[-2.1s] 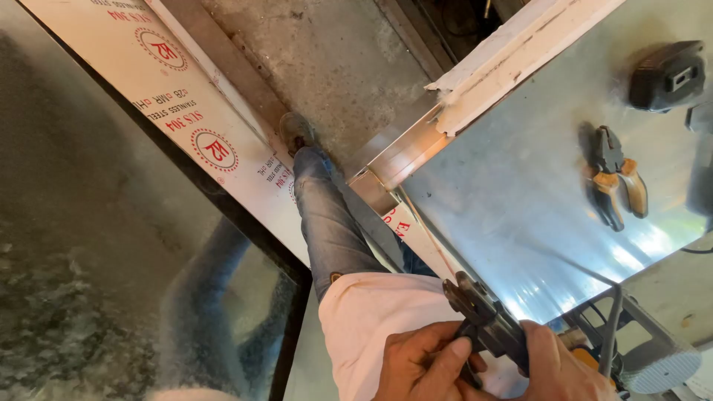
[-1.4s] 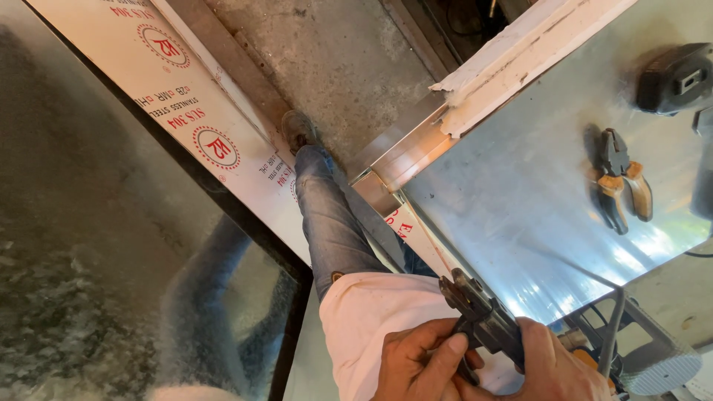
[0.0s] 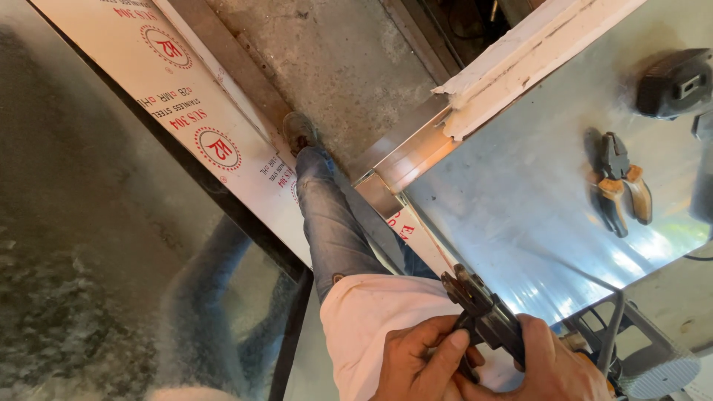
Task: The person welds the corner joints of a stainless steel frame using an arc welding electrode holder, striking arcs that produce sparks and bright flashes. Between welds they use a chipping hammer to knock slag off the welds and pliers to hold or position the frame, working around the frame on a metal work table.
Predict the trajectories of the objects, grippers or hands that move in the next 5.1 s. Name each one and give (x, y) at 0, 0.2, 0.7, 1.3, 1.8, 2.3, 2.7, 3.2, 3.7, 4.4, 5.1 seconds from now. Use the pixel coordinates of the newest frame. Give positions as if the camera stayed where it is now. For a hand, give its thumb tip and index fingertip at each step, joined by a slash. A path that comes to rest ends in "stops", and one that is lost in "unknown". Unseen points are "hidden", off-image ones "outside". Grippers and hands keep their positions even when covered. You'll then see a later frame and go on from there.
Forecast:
black welding electrode holder with rod: (488, 314) (488, 316) (503, 324) (613, 335) (611, 249) (626, 253) (616, 247) (597, 280) stops
pliers with yellow and black handles: (621, 183) (621, 183) (621, 183) (621, 183) (621, 183) (621, 183) (621, 183) (621, 183) (580, 197) (488, 229) (482, 189)
left hand: (460, 337)/(474, 329) (461, 340)/(474, 330) (471, 351)/(483, 334) (393, 240)/(381, 224) (414, 242)/(401, 224) (389, 206)/(362, 177) (387, 212)/(351, 187) (375, 207)/(335, 185) (374, 221)/(335, 187) (370, 222)/(334, 190) (373, 221)/(362, 196)
right hand: (469, 369)/(519, 320) (469, 371)/(517, 322) (506, 364)/(537, 331) (606, 351)/(623, 330) (591, 278)/(624, 287) (606, 268)/(636, 284) (607, 263)/(630, 275) (593, 244)/(629, 230) (583, 217)/(582, 208) (529, 281)/(511, 249) (510, 214)/(514, 217)

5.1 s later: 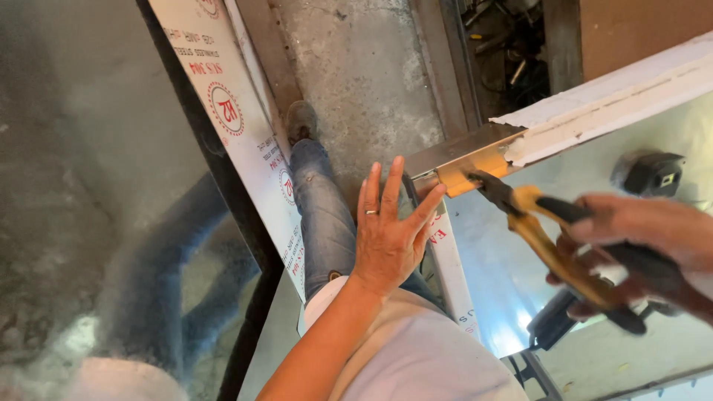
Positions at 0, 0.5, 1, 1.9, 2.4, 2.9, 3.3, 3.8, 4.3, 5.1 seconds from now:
pliers with yellow and black handles: (537, 212) (534, 215) (535, 217) (535, 212) (535, 215) (534, 217) (532, 216) (530, 214) (529, 216) (519, 207)
left hand: (431, 216)/(442, 187) (430, 214)/(444, 186) (431, 213)/(405, 175) (455, 223)/(393, 186) (461, 237)/(428, 216) (435, 208)/(404, 176) (433, 210)/(408, 181) (455, 220)/(402, 182) (455, 221)/(399, 180) (628, 334)/(592, 249)
right hand: (569, 236)/(556, 242) (555, 226)/(557, 257) (561, 235)/(544, 250) (562, 231)/(540, 239) (570, 235)/(536, 234) (565, 239)/(534, 236) (559, 238)/(532, 234) (556, 235)/(535, 246) (553, 228)/(539, 250) (572, 229)/(544, 251)

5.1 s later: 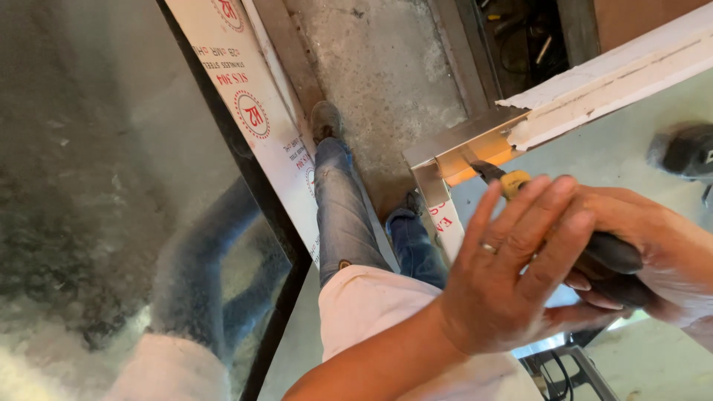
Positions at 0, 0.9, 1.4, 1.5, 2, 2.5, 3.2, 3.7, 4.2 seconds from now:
black welding electrode holder with rod: (588, 326) (588, 326) (588, 326) (588, 326) (588, 326) (588, 326) (588, 326) (588, 326) (613, 297)
pliers with yellow and black handles: (519, 187) (516, 189) (537, 202) (541, 208) (549, 216) (541, 210) (540, 215) (542, 219) (548, 214)
left hand: (622, 312)/(562, 220) (644, 260)/(619, 180) (616, 240)/(597, 207) (610, 242)/(598, 212) (621, 223)/(601, 205) (618, 209)/(617, 181) (615, 212)/(603, 191) (614, 216)/(600, 200) (613, 212)/(600, 193)
right hand: (576, 207)/(550, 232) (638, 173)/(601, 138) (669, 221)/(674, 200) (597, 243)/(606, 230) (413, 217)/(415, 176) (398, 179)/(445, 168) (387, 182)/(438, 169) (392, 192)/(446, 176) (575, 314)/(624, 325)

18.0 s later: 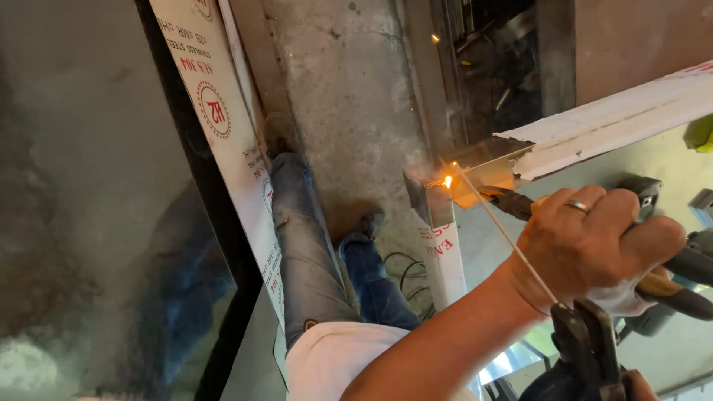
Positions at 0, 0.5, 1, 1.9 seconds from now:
pliers with yellow and black handles: (574, 231) (577, 235) (618, 264) (631, 352)
left hand: (675, 251)/(633, 245) (655, 250)/(647, 240) (666, 268)/(667, 246) (630, 392)/(646, 387)

